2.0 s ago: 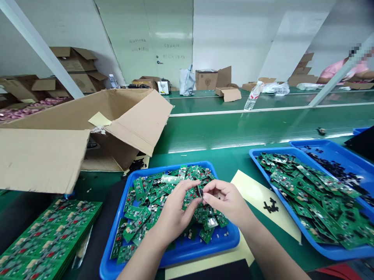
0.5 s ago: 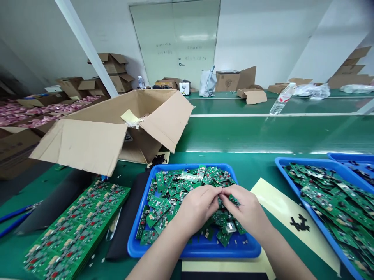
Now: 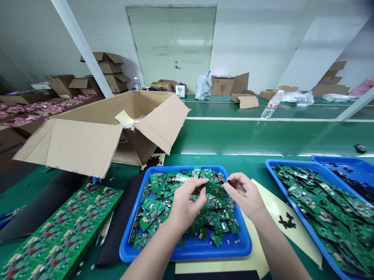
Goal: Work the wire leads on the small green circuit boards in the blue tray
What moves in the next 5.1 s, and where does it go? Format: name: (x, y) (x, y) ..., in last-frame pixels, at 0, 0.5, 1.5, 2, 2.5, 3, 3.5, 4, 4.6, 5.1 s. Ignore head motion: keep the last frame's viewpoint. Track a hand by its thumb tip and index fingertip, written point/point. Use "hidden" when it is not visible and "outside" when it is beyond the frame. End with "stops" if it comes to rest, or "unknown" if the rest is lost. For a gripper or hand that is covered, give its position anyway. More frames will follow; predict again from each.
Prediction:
small green circuit board: hidden hidden hidden hidden hidden hidden hidden hidden (161, 185) (205, 193)
left hand: (204, 190)/(211, 183) (201, 184)/(203, 180) (200, 180)/(202, 179) (198, 181)/(200, 183) (210, 191)/(210, 192) (212, 195)/(206, 200) (211, 192)/(212, 193) (177, 181)/(177, 182) (165, 188)/(163, 184) (207, 205)/(209, 193)
right hand: (225, 186)/(227, 184) (220, 192)/(226, 183) (327, 171)/(332, 173) (243, 168)/(241, 169) (219, 192)/(210, 190) (218, 194)/(210, 193) (214, 194)/(213, 199) (216, 196)/(218, 203) (216, 196)/(215, 202) (216, 194)/(215, 198)

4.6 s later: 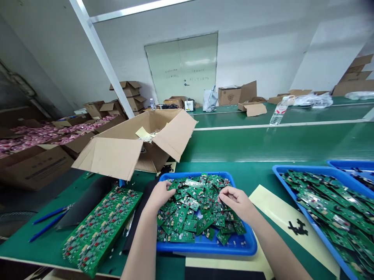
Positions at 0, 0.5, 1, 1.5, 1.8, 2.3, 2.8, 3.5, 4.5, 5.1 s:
small green circuit board: (173, 187) (210, 193) (213, 200) (212, 203) (212, 203) (211, 201) (216, 202) (216, 193) (215, 190) (213, 191)
left hand: (176, 190)/(175, 187) (211, 204)/(213, 193) (215, 201)/(221, 195) (215, 195)/(223, 193) (215, 194)/(223, 195) (214, 192)/(221, 197) (217, 196)/(214, 208) (216, 195)/(222, 194) (217, 196)/(217, 184) (216, 197)/(216, 184)
right hand: (219, 195)/(219, 201) (219, 193)/(218, 198) (221, 198)/(220, 203) (220, 198)/(219, 204) (220, 198)/(219, 204) (221, 198)/(220, 203) (224, 195)/(222, 199) (220, 193)/(218, 187) (223, 197)/(217, 198) (220, 199)/(221, 205)

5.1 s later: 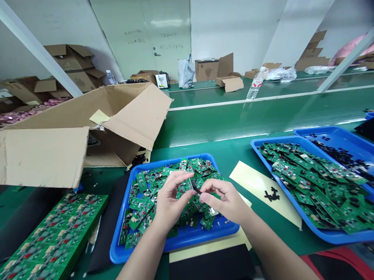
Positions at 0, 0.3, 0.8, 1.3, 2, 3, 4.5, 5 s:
small green circuit board: (192, 186) (193, 184) (201, 190) (201, 187) (204, 208) (204, 209) (205, 193) (211, 195)
short black foam strip: (197, 190) (198, 188) (204, 188) (204, 182) (203, 184) (207, 185) (209, 186) (214, 186)
left hand: (196, 192)/(194, 176) (198, 192)/(197, 175) (204, 198)/(206, 182) (203, 199)/(202, 183) (206, 204)/(209, 195) (203, 204)/(206, 190) (205, 200)/(208, 186) (208, 203)/(214, 193)
right hand: (200, 194)/(202, 199) (202, 192)/(205, 198) (207, 186)/(211, 193) (208, 182)/(207, 188) (209, 186)/(201, 179) (208, 183)/(207, 187) (211, 185)/(215, 188) (213, 183)/(218, 187)

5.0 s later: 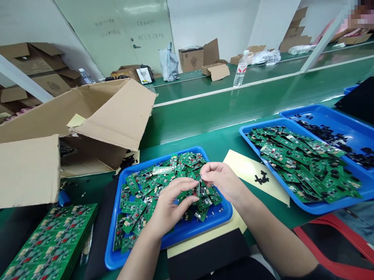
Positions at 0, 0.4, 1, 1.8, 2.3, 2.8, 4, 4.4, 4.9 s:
small green circuit board: (199, 191) (197, 191) (187, 185) (190, 186) (190, 185) (192, 196) hidden hidden hidden
short black foam strip: (201, 180) (199, 183) (193, 187) hidden hidden hidden hidden hidden hidden
black foam sheet with yellow backing: (208, 250) (208, 250) (208, 250) (208, 250) (208, 250) (208, 250) (208, 250) (208, 250) (222, 268)
left hand: (197, 198)/(201, 188) (196, 193)/(199, 186) (185, 187)/(184, 178) (189, 191)/(187, 181) (192, 194)/(189, 185) (190, 186)/(192, 190) outside outside outside
right hand: (201, 178)/(205, 181) (201, 182)/(203, 186) (195, 183)/(198, 190) (191, 191)/(197, 195) (193, 188)/(196, 191) (193, 179)/(183, 180) (251, 142)/(249, 138) (186, 264)/(177, 264) outside

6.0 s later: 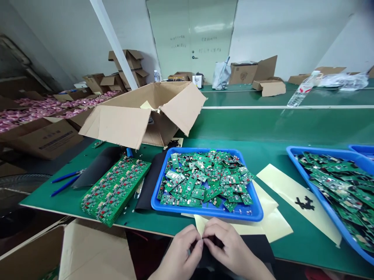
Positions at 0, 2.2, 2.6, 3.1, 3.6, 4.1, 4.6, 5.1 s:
small green circuit board: hidden (212, 190) (223, 179) (222, 156) (212, 158) (214, 171) stops
long black foam strip: hidden (300, 233) (243, 172) (242, 152) (230, 153) (226, 158) (223, 160) (220, 163)
black foam sheet with yellow backing: (240, 247) (224, 230) stops
left hand: (202, 240)/(198, 257) (210, 197)/(210, 190) (217, 186)/(222, 177) (217, 162)/(218, 141) (205, 149)/(199, 140) (219, 159)/(221, 158) (221, 168)/(224, 170) (221, 169)/(222, 170)
right hand: (207, 239)/(203, 244) (306, 218)/(302, 214) (236, 178)/(239, 166) (234, 154)/(242, 148) (230, 157)/(229, 153) (231, 164)/(223, 158) (232, 167)/(220, 158) (227, 170)/(221, 152)

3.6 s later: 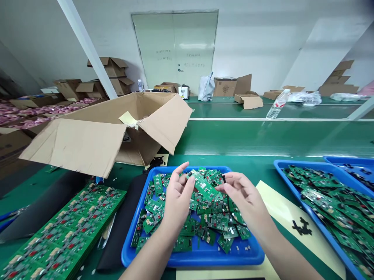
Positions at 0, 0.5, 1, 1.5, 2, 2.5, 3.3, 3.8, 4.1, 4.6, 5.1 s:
small green circuit board: (204, 187) (206, 205) (208, 207) (208, 207) (209, 206) (209, 208) (209, 210) (213, 207) (218, 211) (220, 205) (219, 201)
long black foam strip: (224, 180) (220, 187) (217, 190) (214, 193) (215, 193) (215, 194) (214, 193) (216, 196) (220, 202) (224, 200) (224, 201)
left hand: (195, 176)/(188, 163) (212, 189)/(214, 185) (215, 200)/(219, 204) (215, 201)/(216, 203) (224, 208)/(223, 193) (217, 201)/(221, 205) (215, 196)/(219, 214) (218, 197)/(218, 220) (221, 201)/(220, 225) (220, 202)/(229, 212) (221, 203)/(227, 194)
right hand: (225, 185)/(223, 179) (226, 195)/(216, 188) (227, 198)/(214, 189) (221, 201)/(214, 179) (225, 199)/(218, 177) (223, 201)/(216, 180) (222, 202)/(213, 182) (226, 198)/(216, 185) (225, 196)/(216, 183) (229, 196)/(227, 201) (227, 203)/(224, 205)

